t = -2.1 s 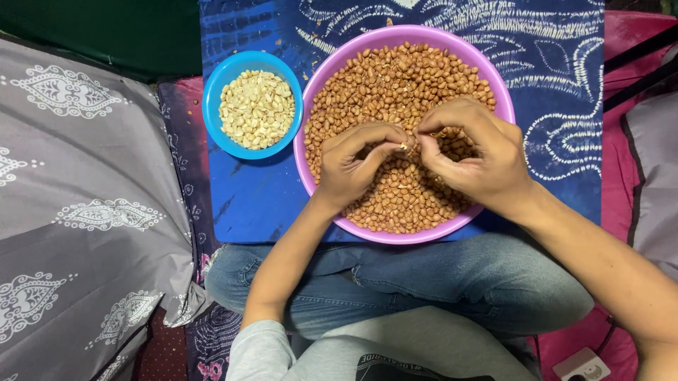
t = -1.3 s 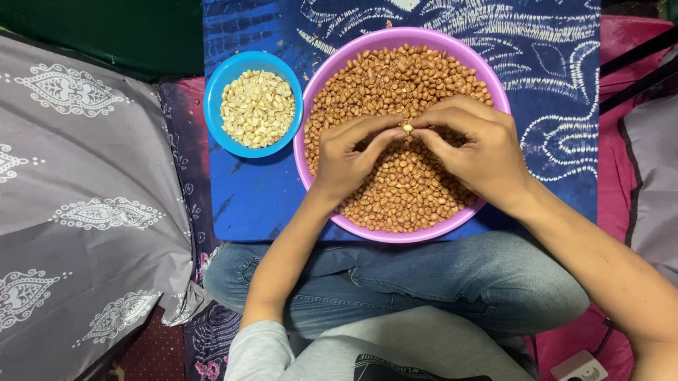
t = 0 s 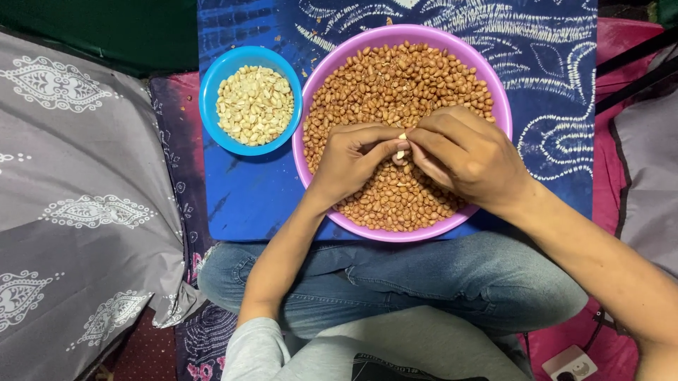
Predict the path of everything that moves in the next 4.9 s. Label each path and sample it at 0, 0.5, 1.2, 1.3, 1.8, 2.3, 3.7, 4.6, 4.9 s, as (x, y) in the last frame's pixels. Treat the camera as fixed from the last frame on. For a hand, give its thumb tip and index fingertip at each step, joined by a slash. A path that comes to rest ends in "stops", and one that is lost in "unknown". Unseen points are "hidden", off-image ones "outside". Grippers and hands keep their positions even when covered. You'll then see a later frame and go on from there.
left hand: (400, 144)/(408, 135) (399, 141)/(410, 134) (398, 144)/(407, 138) (400, 143)/(410, 136) (399, 142)/(406, 135) (403, 146)/(409, 138) (400, 134)/(407, 129) (393, 123)/(394, 107) (404, 125)/(399, 102)
right hand: (416, 138)/(415, 134) (417, 130)/(416, 129) (417, 137)/(414, 133) (417, 133)/(416, 127) (418, 136)/(415, 132) (413, 136)/(414, 136) (421, 134)/(419, 127) (432, 120)/(424, 116) (437, 121)/(420, 124)

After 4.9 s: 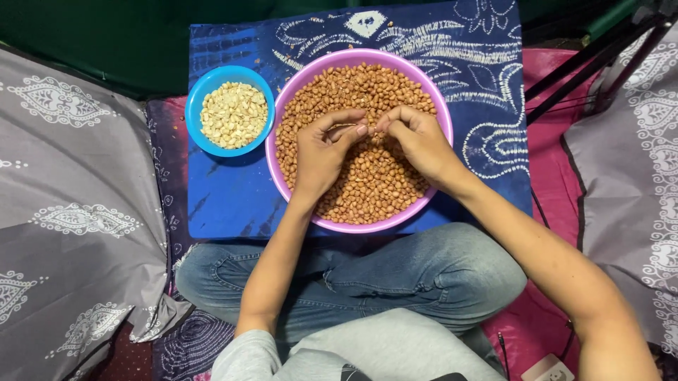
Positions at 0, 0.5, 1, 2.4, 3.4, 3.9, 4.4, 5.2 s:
peanut: (378, 129) (371, 137) stops
left hand: (363, 128)/(359, 109) (370, 137)/(364, 124) (369, 140)/(366, 129) (364, 140)/(365, 143) (367, 140)/(366, 136) (368, 141)/(366, 139) (369, 141)/(364, 140) (363, 139)/(363, 136)
right hand: (390, 124)/(377, 127) (379, 138)/(373, 134) (377, 136)/(373, 134) (379, 138)/(379, 139) (380, 133)/(380, 128) (383, 134)/(382, 129) stops

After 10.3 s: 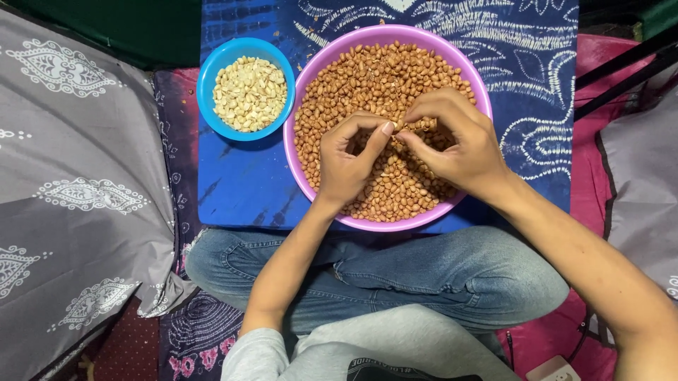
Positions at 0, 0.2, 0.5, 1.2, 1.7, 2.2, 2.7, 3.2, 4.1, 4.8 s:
right hand: (405, 126)/(407, 117) (410, 125)/(420, 111) (406, 127)/(411, 109) (406, 127)/(414, 107) (407, 124)/(420, 106) (410, 126)/(416, 115) (419, 124)/(410, 116) (408, 128)/(420, 111) stops

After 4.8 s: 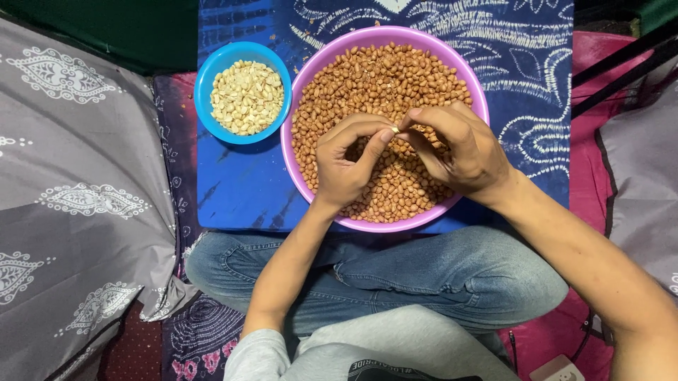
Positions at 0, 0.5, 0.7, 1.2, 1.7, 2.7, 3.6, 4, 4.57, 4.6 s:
peanut: (395, 129) (397, 128) (397, 127) (393, 126) (393, 130) (402, 118) (401, 112) (401, 112) hidden hidden
left hand: (390, 131)/(394, 131) (391, 130)/(395, 129) (391, 130)/(394, 129) (391, 130)/(393, 133) (386, 129)/(389, 138) (397, 118)/(397, 126) (394, 116)/(396, 117) (394, 116)/(398, 117) (393, 122)/(393, 128) (393, 123)/(392, 128)
right hand: (407, 129)/(413, 112) (404, 126)/(416, 104) (407, 127)/(411, 107) (407, 129)/(409, 108) (411, 132)/(403, 117) (406, 120)/(413, 91) (411, 117)/(412, 97) (413, 117)/(421, 93) (416, 124)/(394, 115) (418, 126)/(393, 119)

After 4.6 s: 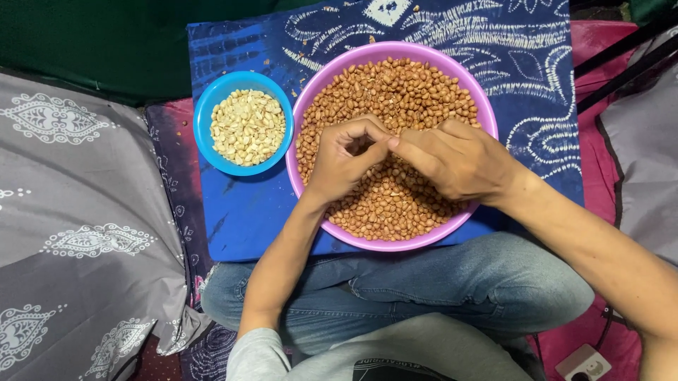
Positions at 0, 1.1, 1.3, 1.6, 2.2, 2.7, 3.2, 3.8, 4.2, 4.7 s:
left hand: (393, 143)/(393, 149) (386, 140)/(397, 112) (388, 132)/(400, 112) (399, 133)/(399, 109) (384, 135)/(388, 112) (384, 130)/(388, 116) (386, 136)/(379, 111) (385, 136)/(378, 111) (384, 132)/(381, 109) (390, 137)/(388, 123)
right hand: (420, 147)/(394, 144) (407, 137)/(404, 133) (413, 126)/(405, 123) (412, 133)/(402, 116) (425, 140)/(420, 131) (405, 131)/(397, 114) (403, 139)/(401, 127) (396, 145)/(391, 127) (398, 136)/(392, 128) (403, 131)/(395, 129)

